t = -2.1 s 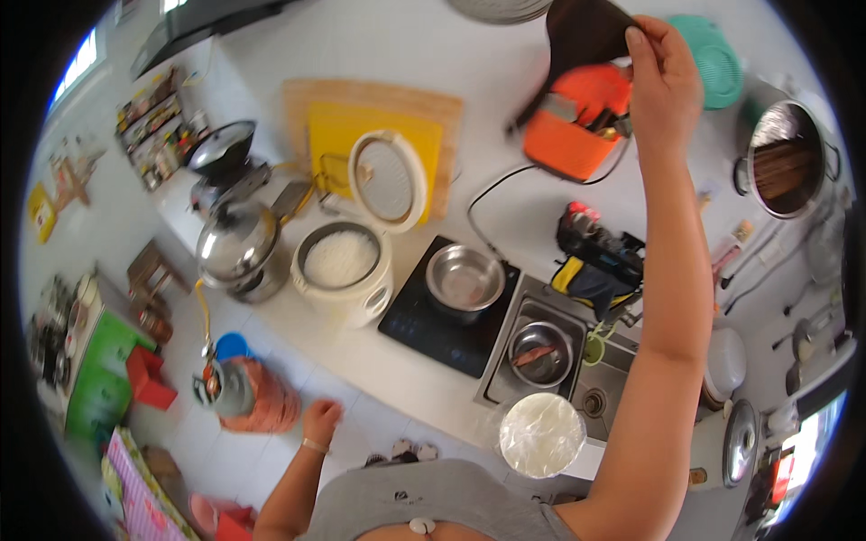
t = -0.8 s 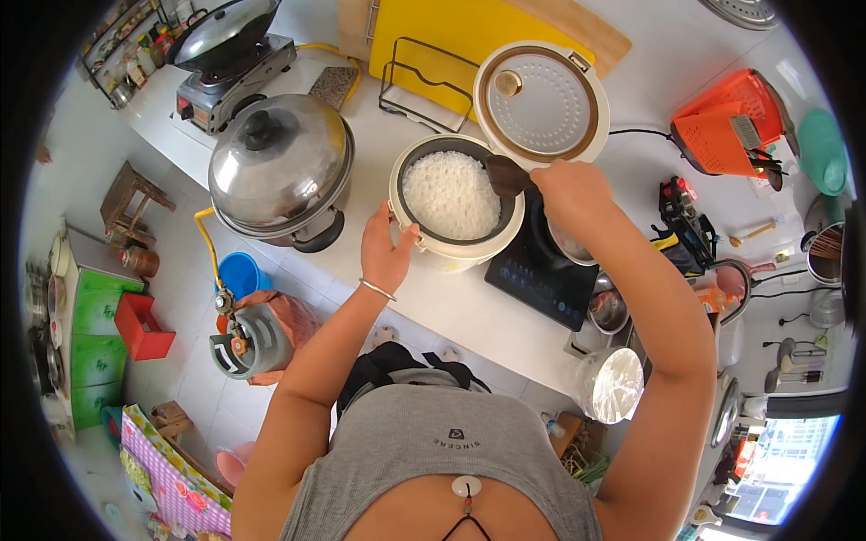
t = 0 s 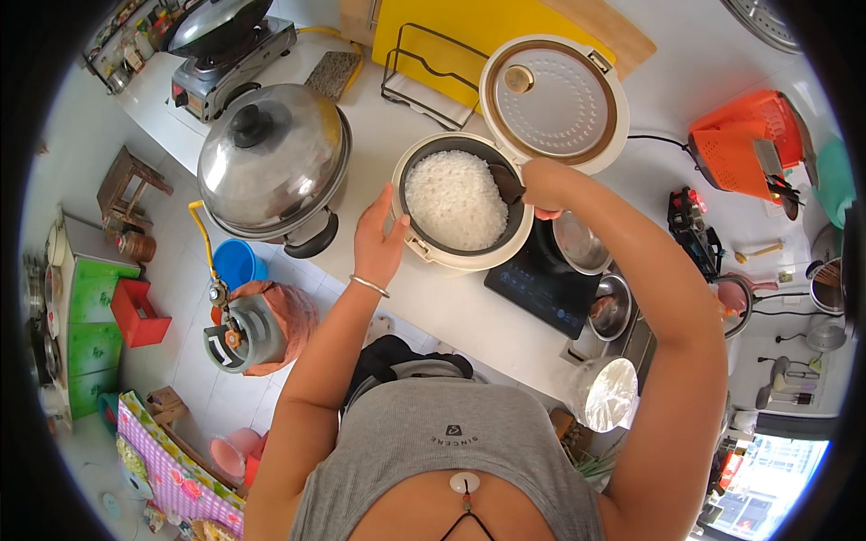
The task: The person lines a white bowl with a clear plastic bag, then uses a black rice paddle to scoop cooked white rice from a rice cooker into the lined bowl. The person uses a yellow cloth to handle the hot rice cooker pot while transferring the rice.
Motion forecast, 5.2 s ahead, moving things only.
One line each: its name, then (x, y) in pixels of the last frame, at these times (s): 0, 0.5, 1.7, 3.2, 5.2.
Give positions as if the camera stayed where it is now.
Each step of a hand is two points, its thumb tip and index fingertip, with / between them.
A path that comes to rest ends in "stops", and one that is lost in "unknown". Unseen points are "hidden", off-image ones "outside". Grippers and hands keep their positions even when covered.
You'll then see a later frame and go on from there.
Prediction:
black rice paddle: (511, 185) (504, 182) (483, 209) (512, 226) (652, 379)
left hand: (405, 220)/(388, 186) (403, 225)/(390, 188) (398, 222)/(382, 190) (397, 148)/(411, 142) (553, 331)/(560, 326)
right hand: (539, 199)/(542, 208) (522, 192)/(530, 201) (486, 214)/(490, 227) (519, 237)/(520, 251) (653, 391)/(646, 398)

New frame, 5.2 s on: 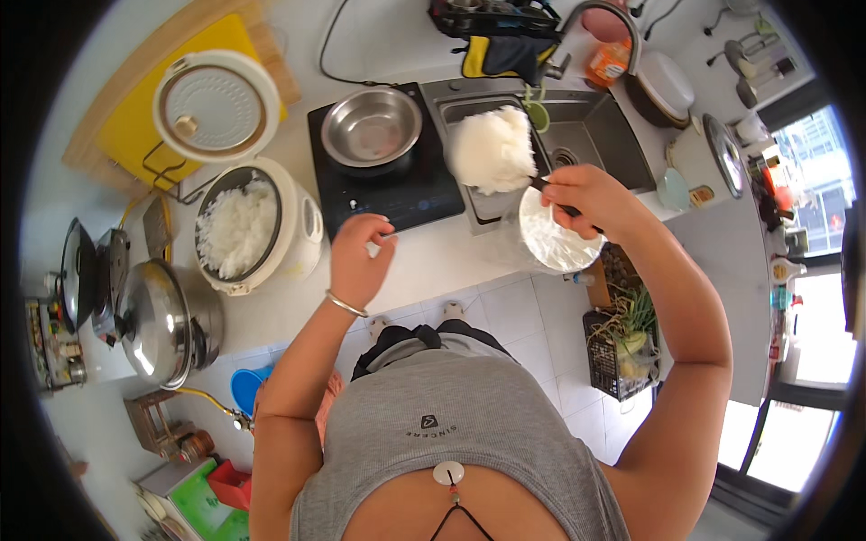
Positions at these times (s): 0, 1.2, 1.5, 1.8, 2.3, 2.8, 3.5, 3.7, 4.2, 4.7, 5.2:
black rice paddle: (537, 184) (594, 230) (635, 205) (577, 164) (642, 164) (670, 171) (603, 137) (580, 156) (630, 187) (596, 234) (634, 233)
clear plastic bag: (558, 235) (554, 223) (557, 222) (551, 223) (557, 219) (584, 217) (544, 213) (532, 218) (545, 223) (559, 223) (558, 222)
left hand: (390, 240)/(388, 231) (522, 205)/(518, 193) (521, 228)/(518, 217) (521, 223)/(521, 220) (498, 201)/(495, 201) (553, 201)/(556, 195) (491, 205)/(496, 177) (488, 218)/(491, 206) (529, 249)/(531, 225) (541, 293)/(546, 289) (443, 273)/(445, 268)
right hand: (552, 194)/(554, 208) (618, 268)/(606, 262) (629, 246)/(628, 242) (580, 201)/(588, 187) (624, 198)/(626, 202) (653, 201)/(653, 201) (599, 174)/(602, 171) (579, 186)/(584, 187) (607, 220)/(608, 210) (592, 264)/(593, 264) (610, 259)/(612, 254)

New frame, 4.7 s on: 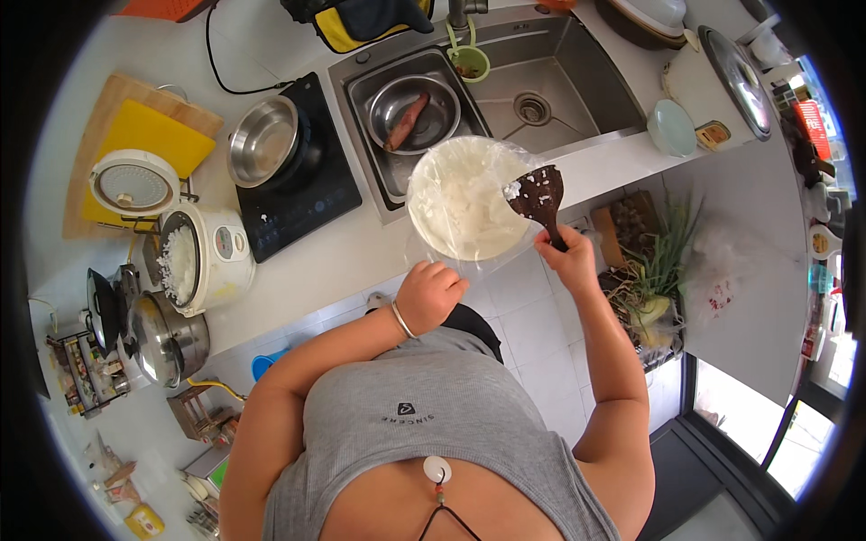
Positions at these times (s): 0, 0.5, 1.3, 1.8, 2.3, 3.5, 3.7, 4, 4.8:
black rice paddle: (543, 203) (598, 197) (215, 203) (247, 176) (325, 168) (161, 249) (160, 240) (182, 243) (211, 229)
left hand: (456, 289)/(462, 284) (360, 269)/(365, 263) (172, 302)/(187, 276) (260, 244)/(258, 238) (271, 217)/(272, 216) (190, 353)/(182, 341) (198, 332)/(180, 326) (200, 318)/(187, 313) (202, 317)/(187, 312)
right hand: (538, 244)/(541, 243) (564, 235)/(568, 228) (236, 232)/(233, 228) (270, 224)/(264, 219) (344, 230)/(339, 225) (165, 235)/(165, 229) (154, 223)/(159, 220) (170, 233)/(174, 228) (205, 215)/(211, 209)

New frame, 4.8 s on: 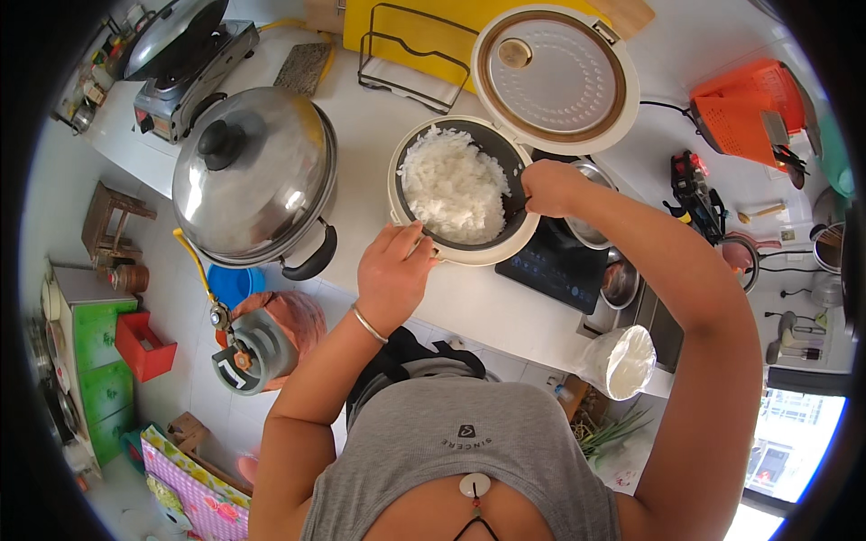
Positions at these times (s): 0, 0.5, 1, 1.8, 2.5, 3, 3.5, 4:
black rice paddle: (514, 202) (507, 207) (494, 199) (515, 189) (527, 194) (622, 273) (662, 395) (635, 369)
left hand: (432, 264)/(427, 241) (430, 262)/(426, 239) (416, 257)/(414, 232) (389, 288)/(382, 252) (420, 278)/(415, 247) (466, 294)/(472, 269) (532, 324)/(537, 309) (542, 352)/(547, 343)
right hand: (542, 199)/(537, 195) (522, 210)/(529, 200) (501, 208)/(513, 200) (519, 200)/(528, 193) (535, 209)/(544, 206) (629, 291)/(633, 285) (660, 406)/(663, 405) (619, 403)/(627, 394)

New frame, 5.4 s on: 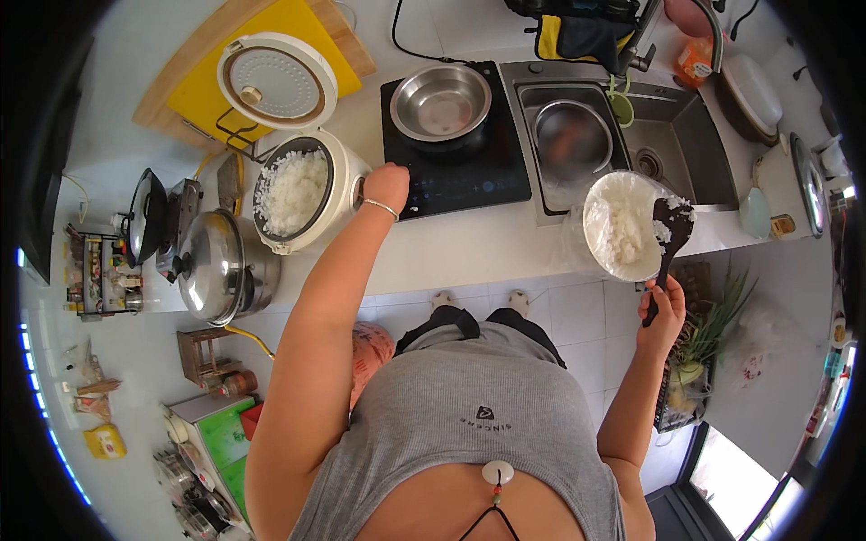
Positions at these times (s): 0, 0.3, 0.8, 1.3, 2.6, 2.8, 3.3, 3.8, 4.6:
black rice paddle: (670, 237) (673, 232) (671, 238) (682, 246) (648, 233) (646, 233) (632, 242) stops
left hand: (396, 180)/(396, 181) (408, 203)/(411, 204) (415, 209)/(416, 209) (613, 218)/(624, 208) (612, 513)/(669, 475) (512, 510)/(645, 486) (219, 445)/(356, 516) (243, 267)/(254, 254) (292, 261)/(291, 251)
right hand: (659, 286)/(663, 276) (659, 282)/(664, 271) (656, 285)/(664, 274) (662, 294)/(667, 282) (659, 275)/(662, 261) (661, 275)/(666, 259) (602, 219)/(596, 206) (434, 220)/(426, 205) (363, 146)/(369, 145)

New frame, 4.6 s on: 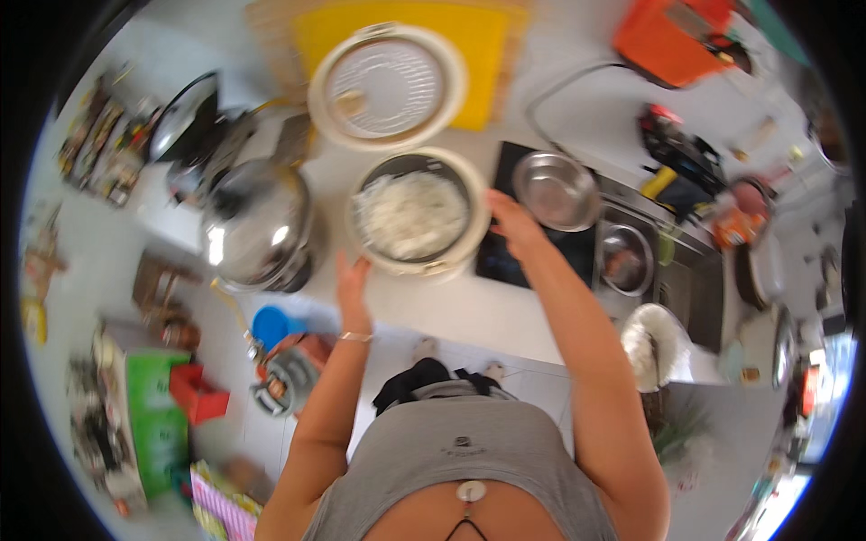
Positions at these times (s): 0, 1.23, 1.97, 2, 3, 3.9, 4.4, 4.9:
dark gray cloth: (685, 193) (684, 189) (535, 346) (532, 345) (321, 258) (344, 238) (342, 230) (336, 225)
yellow cloth: (658, 183) (658, 183) (658, 183) (658, 183) (597, 206) (488, 218) stops
left hand: (352, 267)/(345, 253) (382, 356)/(379, 348) (499, 331)/(478, 273) (499, 332)/(482, 276) (331, 272)/(314, 251) (340, 212)/(338, 212) (339, 210)/(338, 194) (332, 209)/(335, 193)
right hand: (482, 195)/(478, 193) (688, 190)/(688, 190) (555, 292)/(551, 284) (529, 305)/(526, 297) (598, 174)/(600, 174) (474, 179)/(474, 185) (477, 188)/(478, 193) (477, 190)/(477, 197)

